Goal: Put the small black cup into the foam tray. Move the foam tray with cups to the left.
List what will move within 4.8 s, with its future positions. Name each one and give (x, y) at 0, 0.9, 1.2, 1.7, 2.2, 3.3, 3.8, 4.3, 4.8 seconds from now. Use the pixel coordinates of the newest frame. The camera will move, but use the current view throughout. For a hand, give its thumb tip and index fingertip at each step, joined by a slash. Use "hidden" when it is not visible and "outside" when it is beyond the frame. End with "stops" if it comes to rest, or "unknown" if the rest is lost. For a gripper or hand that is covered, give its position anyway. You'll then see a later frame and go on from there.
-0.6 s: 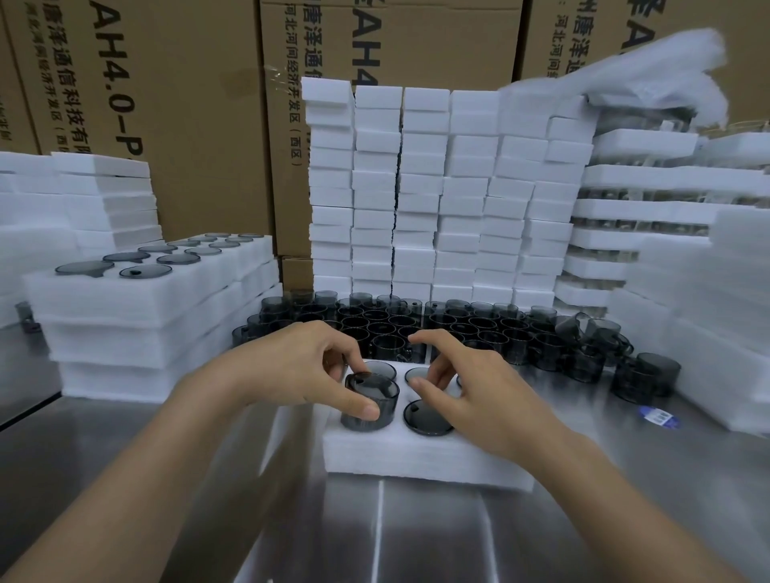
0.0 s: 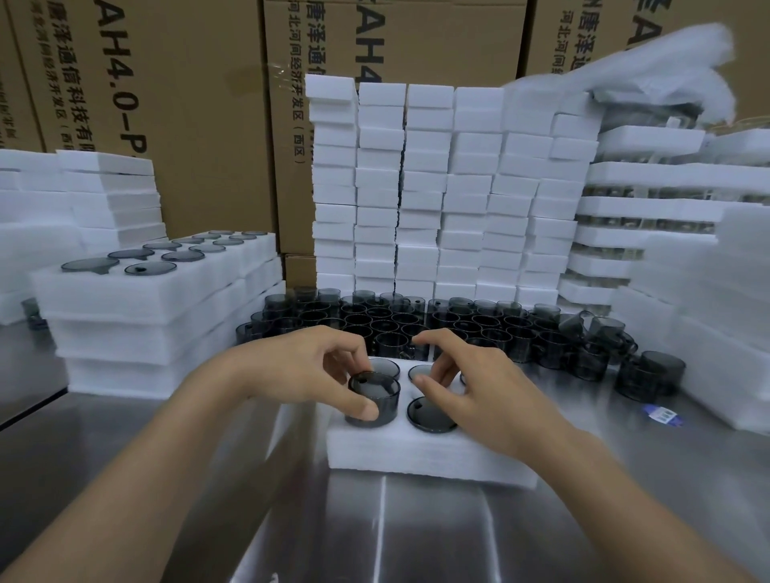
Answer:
small black cup: (373, 398) hidden hidden hidden (374, 411) (195, 105) hidden hidden hidden
white foam tray with cups: (431, 433) (431, 433) (431, 433) (431, 433) (436, 423) (190, 114) hidden hidden hidden
left hand: (376, 411)/(368, 381) (443, 379)/(439, 345) (446, 403)/(432, 355) (443, 377)/(442, 343) (392, 364)/(352, 384) (181, 87)/(186, 120) unknown
right hand: (417, 375)/(414, 340) (435, 375)/(422, 365) (456, 376)/(439, 376) (456, 357)/(444, 344) (450, 368)/(455, 346) (405, 395)/(394, 413) unknown

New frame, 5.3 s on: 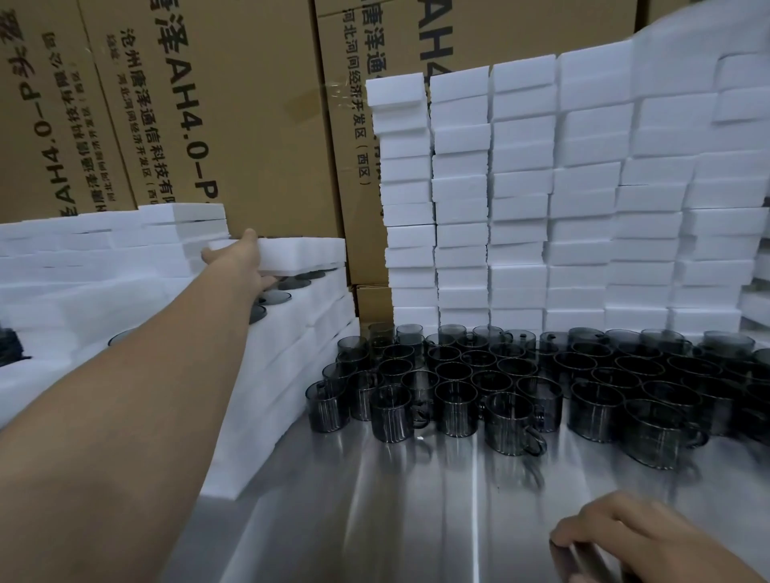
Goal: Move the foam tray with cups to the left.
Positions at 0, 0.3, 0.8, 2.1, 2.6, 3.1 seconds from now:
white foam tray with cups: (282, 254) (286, 259) (325, 256) stops
left hand: (253, 235)/(215, 248) (249, 244)/(226, 260) (318, 268)/(277, 249) (606, 476)/(636, 469) (608, 479)/(632, 484) (607, 486)/(628, 499)
right hand: outside/(557, 581) (563, 524)/(549, 556) (570, 532)/(548, 557) (764, 285)/(751, 253) outside outside

